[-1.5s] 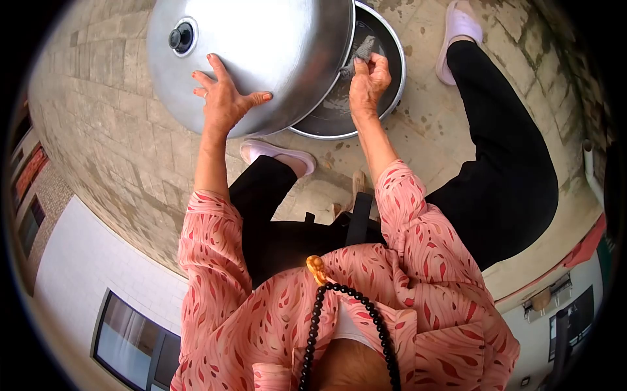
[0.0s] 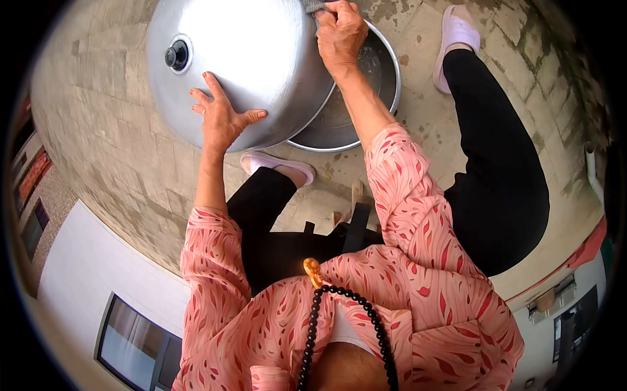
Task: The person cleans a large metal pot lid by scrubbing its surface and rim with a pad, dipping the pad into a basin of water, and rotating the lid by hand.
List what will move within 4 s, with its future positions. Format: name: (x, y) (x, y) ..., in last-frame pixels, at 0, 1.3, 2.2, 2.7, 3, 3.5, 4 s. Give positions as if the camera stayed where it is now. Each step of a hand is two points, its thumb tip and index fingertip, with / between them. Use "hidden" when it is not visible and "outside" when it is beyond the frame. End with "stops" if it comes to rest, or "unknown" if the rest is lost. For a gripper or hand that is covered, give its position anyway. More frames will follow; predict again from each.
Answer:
large silver pot lid with black knob: (240, 61) (238, 63) (242, 74) (239, 84) (237, 89) (231, 98) (230, 93)
gray scouring pad: (315, 7) (338, 38) (316, 104) (319, 112) (301, 105) (295, 109) (330, 94)
right hand: (317, 14)/(326, 12) (334, 43)/(341, 44) (310, 105)/(316, 108) (315, 106)/(320, 103) (296, 109)/(306, 103) (289, 110)/(298, 107) (317, 92)/(325, 92)

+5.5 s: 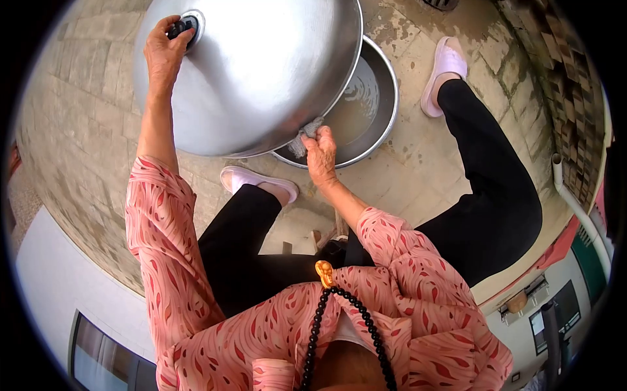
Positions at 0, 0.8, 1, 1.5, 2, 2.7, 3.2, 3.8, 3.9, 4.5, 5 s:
large silver pot lid with black knob: (247, 59) (246, 64) (250, 67) (249, 68) (250, 80) (249, 80) (248, 75) (247, 79) (247, 80) (249, 86) (248, 80)
gray scouring pad: (307, 137) (348, 81) (328, 81) (348, 77) (323, 98) (335, 82) (349, 84) (327, 84) (339, 82) (327, 88) (331, 103)
left hand: (193, 30)/(177, 20) (243, 116)/(218, 63) (244, 116)/(218, 63) (244, 115)/(218, 63) (247, 115)/(218, 62) (247, 114)/(220, 61) (245, 113)/(219, 62) stops
right hand: (305, 135)/(311, 132) (340, 82)/(347, 80) (329, 79)/(334, 77) (340, 71)/(346, 73) (318, 98)/(325, 99) (332, 83)/(338, 85) (348, 80)/(350, 76) (322, 91)/(330, 85) (329, 87)/(336, 86) (320, 93)/(328, 94) (321, 107)/(329, 107)

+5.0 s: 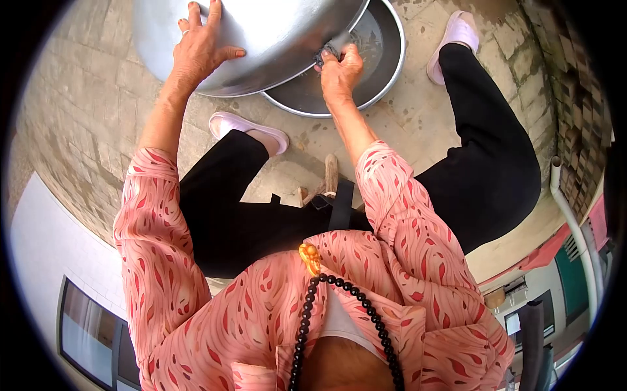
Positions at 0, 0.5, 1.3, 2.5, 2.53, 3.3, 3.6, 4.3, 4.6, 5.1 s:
large silver pot lid with black knob: (247, 18) (246, 24) (246, 25) (242, 39) (243, 40) (248, 31) (246, 35) (243, 43) (242, 51) (240, 49)
gray scouring pad: (333, 49) (322, 34) (312, 35) (316, 46) (317, 44) (300, 46) (315, 50) (339, 58) (305, 56) (326, 51)
right hand: (321, 53)/(329, 52) (312, 36)/(322, 39) (305, 38)/(315, 40) (310, 44)/(319, 43) (314, 41)/(320, 40) (287, 57)/(302, 52) (325, 17)/(331, 22) (340, 70)/(347, 62) (307, 48)/(311, 52) (317, 49)/(324, 53)

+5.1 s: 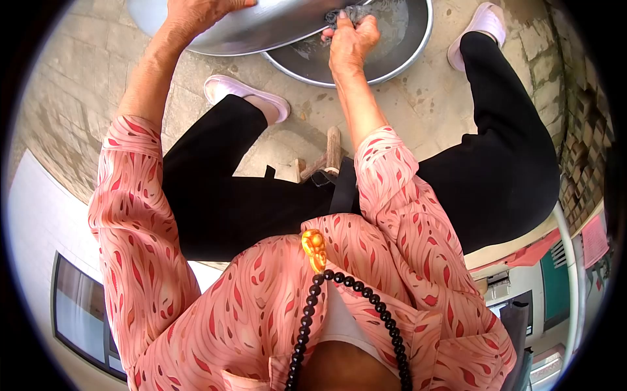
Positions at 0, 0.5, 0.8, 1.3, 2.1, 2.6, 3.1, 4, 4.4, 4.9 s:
large silver pot lid with black knob: (247, 4) (247, 10) (246, 4) (247, 16) outside outside outside stops
gray scouring pad: (346, 16) (318, 12) (350, 3) (273, 37) outside hidden hidden hidden hidden outside
left hand: (243, 8)/outside (242, 6)/outside (242, 6)/outside (243, 3)/outside (251, 1)/outside (258, 5)/outside stops
right hand: (336, 12)/(343, 17) (316, 5)/(329, 7) outside (265, 31)/(277, 30) outside unknown

